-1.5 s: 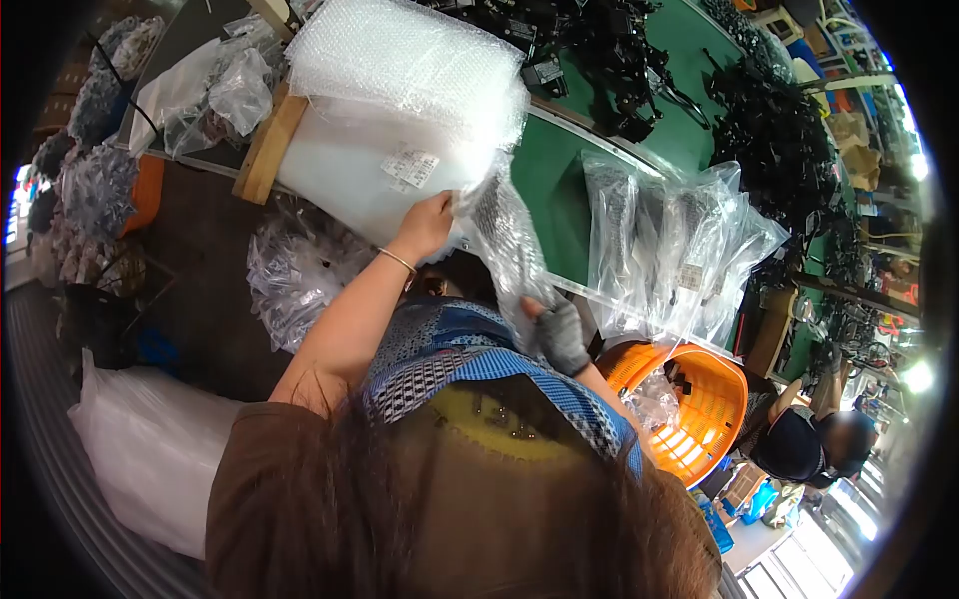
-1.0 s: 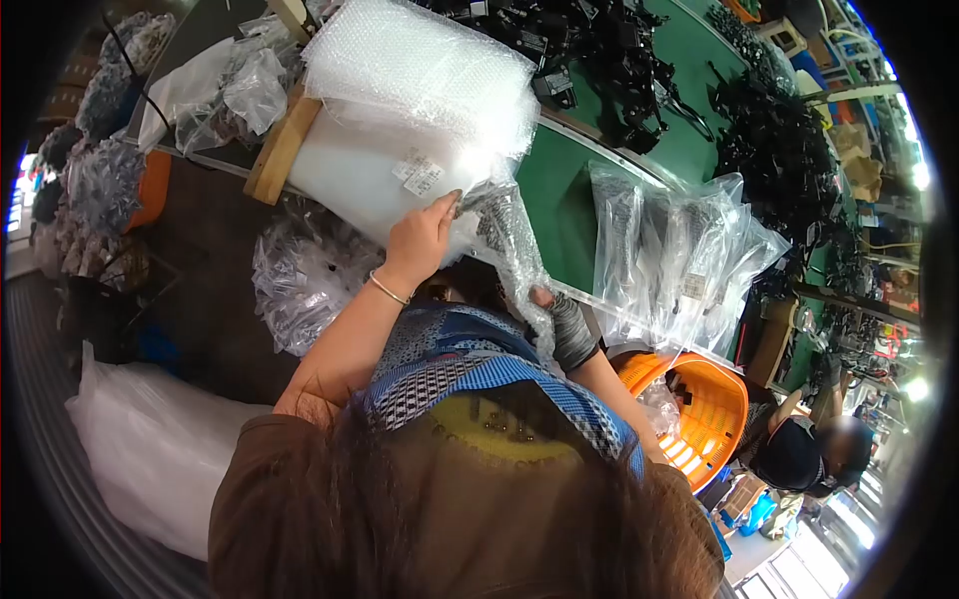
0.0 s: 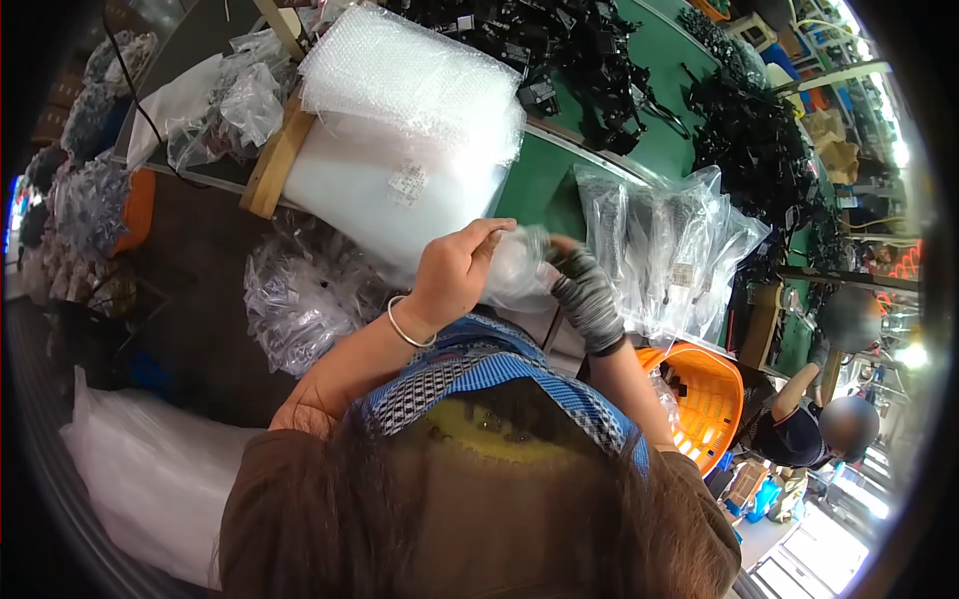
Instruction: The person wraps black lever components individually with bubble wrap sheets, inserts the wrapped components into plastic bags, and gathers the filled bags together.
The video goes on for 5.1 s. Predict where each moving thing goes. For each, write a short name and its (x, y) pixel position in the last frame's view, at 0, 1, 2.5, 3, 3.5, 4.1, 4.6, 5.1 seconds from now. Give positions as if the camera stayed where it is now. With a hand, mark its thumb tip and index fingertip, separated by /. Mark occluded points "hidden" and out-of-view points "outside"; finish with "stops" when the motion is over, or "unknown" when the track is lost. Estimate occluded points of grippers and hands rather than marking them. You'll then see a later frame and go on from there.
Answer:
bubble-wrapped black lever: (517, 267) (590, 233) hidden hidden hidden hidden hidden hidden
clear plastic bag with label: (512, 273) (601, 234) hidden hidden hidden hidden hidden hidden
black lever component: hidden hidden (572, 125) (516, 136) (482, 168) (496, 174) (534, 186) (523, 235)
bubble wrap sheet: (415, 82) (415, 82) (412, 82) (411, 79) (428, 82) (451, 121) (527, 179) (521, 238)
left hand: (497, 239)/(508, 226) (655, 377)/(657, 378) (468, 113)/(466, 88) (468, 94)/(470, 81) (460, 135)/(475, 108) (459, 183)/(463, 161) (524, 227)/(541, 212) (464, 256)/(458, 224)
right hand: (534, 272)/(541, 245) (598, 293)/(613, 274) (585, 192)/(578, 191) (526, 194)/(529, 191) (518, 217)/(520, 214) (509, 232)/(497, 237) (552, 228)/(535, 235) (517, 261)/(507, 261)

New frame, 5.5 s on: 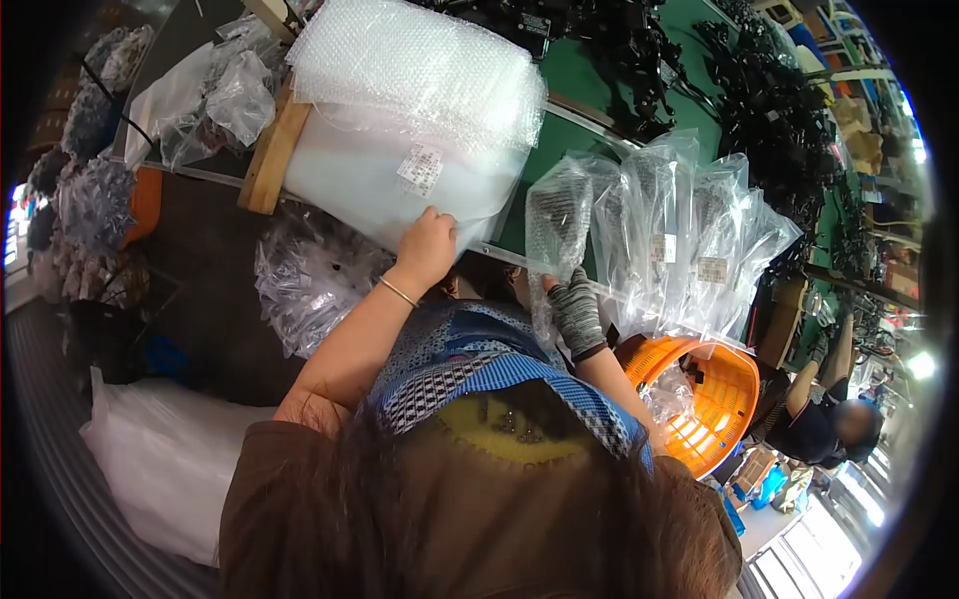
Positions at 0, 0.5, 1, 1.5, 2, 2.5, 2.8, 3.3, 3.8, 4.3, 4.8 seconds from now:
black lever component: (557, 232) (564, 250) (516, 223) (496, 215) (495, 223) (494, 308) (462, 293) (556, 209) (597, 259) (633, 215) (633, 215)
bubble wrap sheet: (557, 232) (564, 250) (516, 223) (499, 217) (498, 228) (494, 308) (462, 293) (556, 209) (597, 259) (633, 215) (633, 215)
clear plastic bag with label: (408, 183) (406, 180) (402, 180) (400, 182) (422, 189) (499, 323) (481, 303) (616, 249) (653, 268) (639, 226) (639, 226)
left hand: (458, 236)/(450, 230) (456, 217)/(448, 214) (449, 200)/(440, 205) (432, 195)/(441, 182) (451, 215)/(466, 200) (468, 240)/(485, 233) (451, 264)/(462, 253) (520, 206)/(538, 178) (737, 379)/(745, 386) (568, 104)/(560, 72) (487, 102)/(471, 89)
right hand: (548, 275)/(556, 267) (569, 311)/(565, 298) (521, 274)/(527, 266) (515, 272)/(510, 262) (509, 276)/(508, 266) (484, 255)/(492, 213) (529, 285)/(535, 269) (653, 287)/(641, 293) (663, 292)/(658, 255) (742, 260)/(759, 239) (649, 65)/(647, 68)

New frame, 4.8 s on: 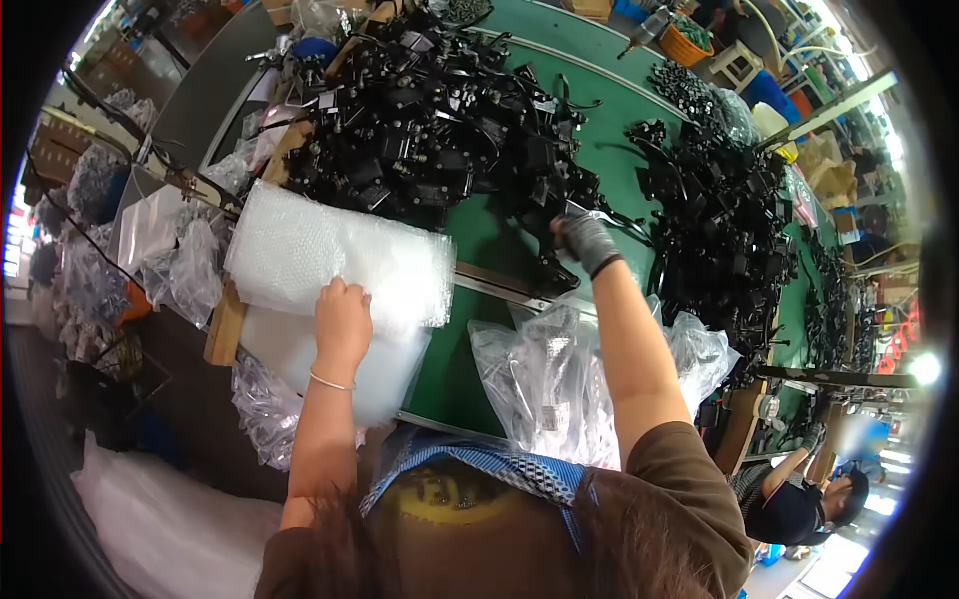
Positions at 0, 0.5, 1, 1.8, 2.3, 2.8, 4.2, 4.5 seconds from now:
black lever component: (551, 247) (451, 288) (391, 311) (393, 375) (472, 413) (478, 417) (403, 393) (405, 400)
bubble wrap sheet: (342, 262) (331, 253) (326, 256) (361, 309) (461, 423) (478, 418) (403, 393) (405, 400)
clear plastic bag with label: (352, 367) (352, 367) (352, 367) (352, 367) (352, 367) (328, 359) (322, 361) (322, 366)
left hand: (372, 303)/(358, 290) (367, 279)/(366, 272) (333, 275)/(338, 263) (355, 421)/(362, 415) (428, 511)/(437, 498) (368, 407)/(366, 396) (348, 380)/(356, 364) (346, 389)/(354, 372)
right hand: (553, 215)/(553, 216) (474, 367)/(468, 373) (418, 381)/(431, 378) (409, 453)/(407, 449) (442, 451)/(429, 445) (466, 460)/(465, 460) (422, 440)/(432, 427) (405, 444)/(404, 440)

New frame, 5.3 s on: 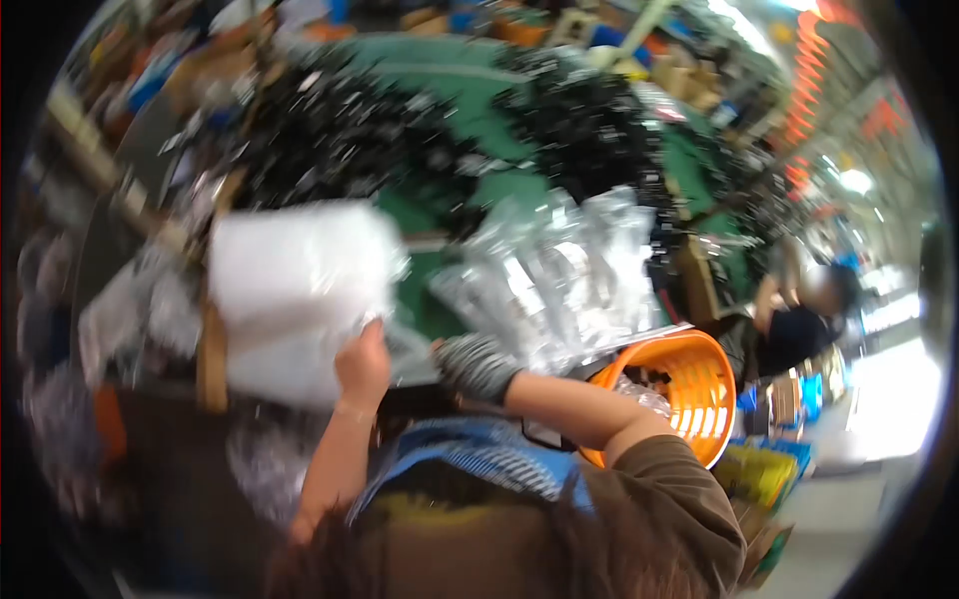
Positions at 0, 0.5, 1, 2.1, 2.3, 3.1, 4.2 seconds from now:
black lever component: (421, 361) (439, 364) (428, 338) (485, 300) (485, 300) hidden hidden
bubble wrap sheet: (421, 361) (439, 364) (428, 338) (485, 300) (485, 300) hidden hidden
clear plastic bag with label: (397, 341) (437, 365) (429, 336) (495, 309) (495, 309) hidden hidden
black lever component: hidden hidden hidden hidden hidden (481, 182) (362, 273)
left hand: (379, 337)/(380, 322) (401, 324)/(408, 309) (390, 315)/(397, 303) (427, 281)/(426, 270) (364, 253)/(346, 234) (341, 243)/(329, 240) (318, 253)/(317, 253)
right hand: (449, 365)/(448, 354) (423, 316)/(415, 304) (463, 338)/(465, 327) (594, 285)/(607, 266) (585, 253)/(609, 231) (465, 207)/(465, 196) (416, 307)/(424, 312)

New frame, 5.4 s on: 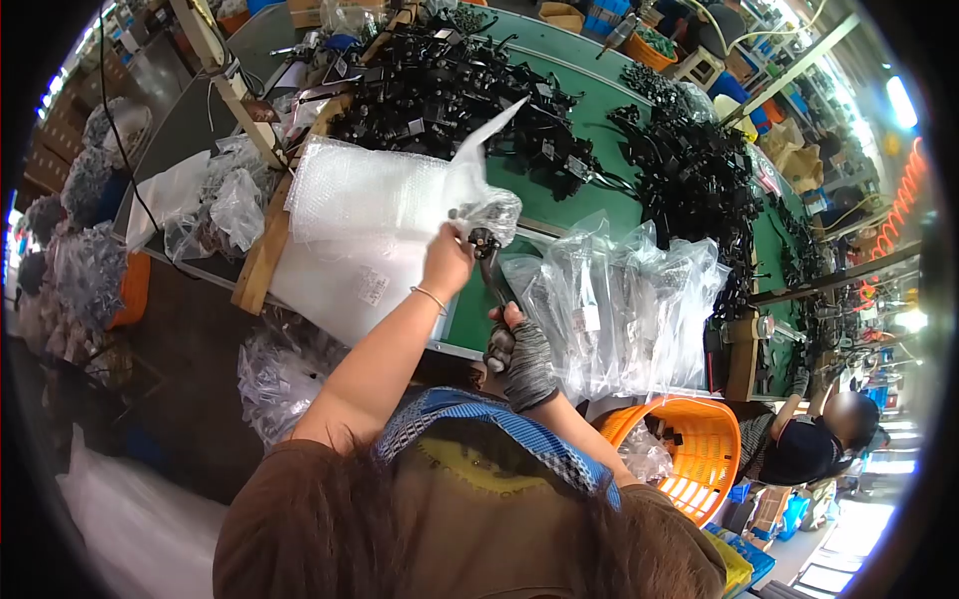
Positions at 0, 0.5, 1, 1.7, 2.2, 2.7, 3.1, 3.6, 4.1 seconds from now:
black lever component: (485, 252) (478, 271) (518, 290) (493, 318) (496, 318) (497, 313) (509, 315) (464, 318) (452, 321)
bubble wrap sheet: (477, 187) (462, 212) (513, 279) (493, 314) (496, 315) (498, 313) (509, 313) (465, 318) (453, 321)
left hand: (460, 242)/(456, 232) (482, 267)/(480, 270) (502, 346)/(496, 338) (401, 342)/(411, 314) (429, 309)/(423, 293) (413, 306)/(406, 301) (405, 316)/(401, 313) (407, 298)/(406, 297) (403, 295)/(404, 292)
right hand: (515, 303)/(495, 316) (516, 321)/(499, 336) (528, 335)/(520, 328) (494, 347)/(491, 346) (503, 348)/(496, 352) (508, 344)/(501, 351) (518, 351)/(511, 354) (476, 352)/(475, 353) (472, 360)/(486, 358)

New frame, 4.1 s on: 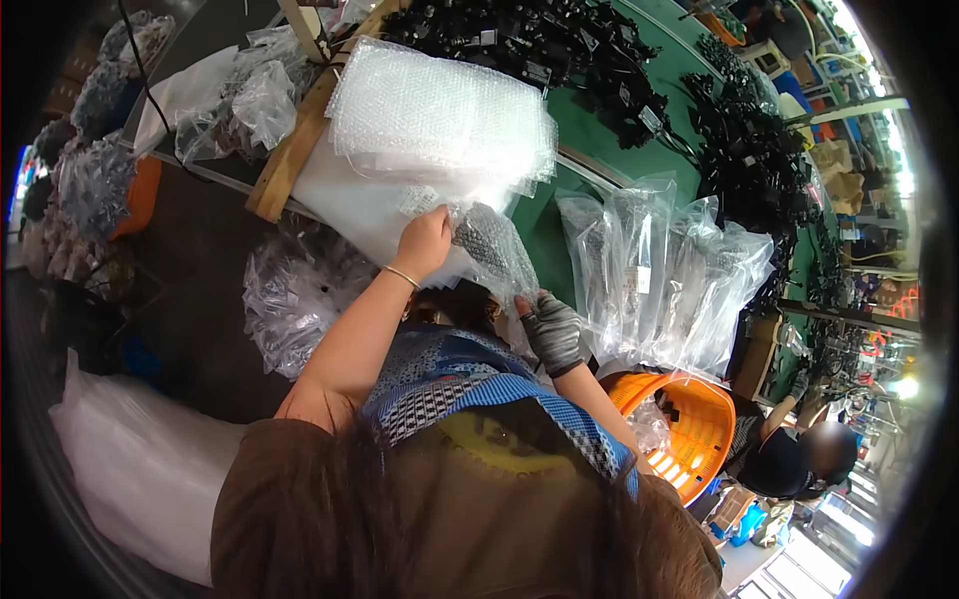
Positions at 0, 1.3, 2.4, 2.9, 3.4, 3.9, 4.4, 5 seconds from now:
black lever component: (501, 255) (582, 318) (618, 289) (663, 237) hidden hidden hidden hidden
bubble wrap sheet: (501, 255) (582, 318) (618, 289) (663, 237) hidden hidden hidden hidden
clear plastic bag with label: (412, 207) (592, 309) (633, 302) (667, 250) hidden hidden hidden hidden
bunch of bagged levers: (664, 280) (664, 280) (664, 280) (664, 280) (674, 272) (637, 282) (632, 246) (587, 309)
left hand: (450, 218)/(450, 214) (599, 290)/(615, 284) (674, 288)/(710, 270) (599, 239)/(579, 253) (634, 276)/(594, 274) (606, 276)/(593, 282) (618, 279)/(608, 281) (478, 380)/(482, 365)
right hand: (517, 302)/(529, 301) (596, 283)/(597, 264) (670, 308)/(631, 327) (644, 294)/(650, 289) (731, 309)/(768, 303) (697, 304)/(693, 300) (669, 248)/(670, 247) (528, 361)/(543, 342)

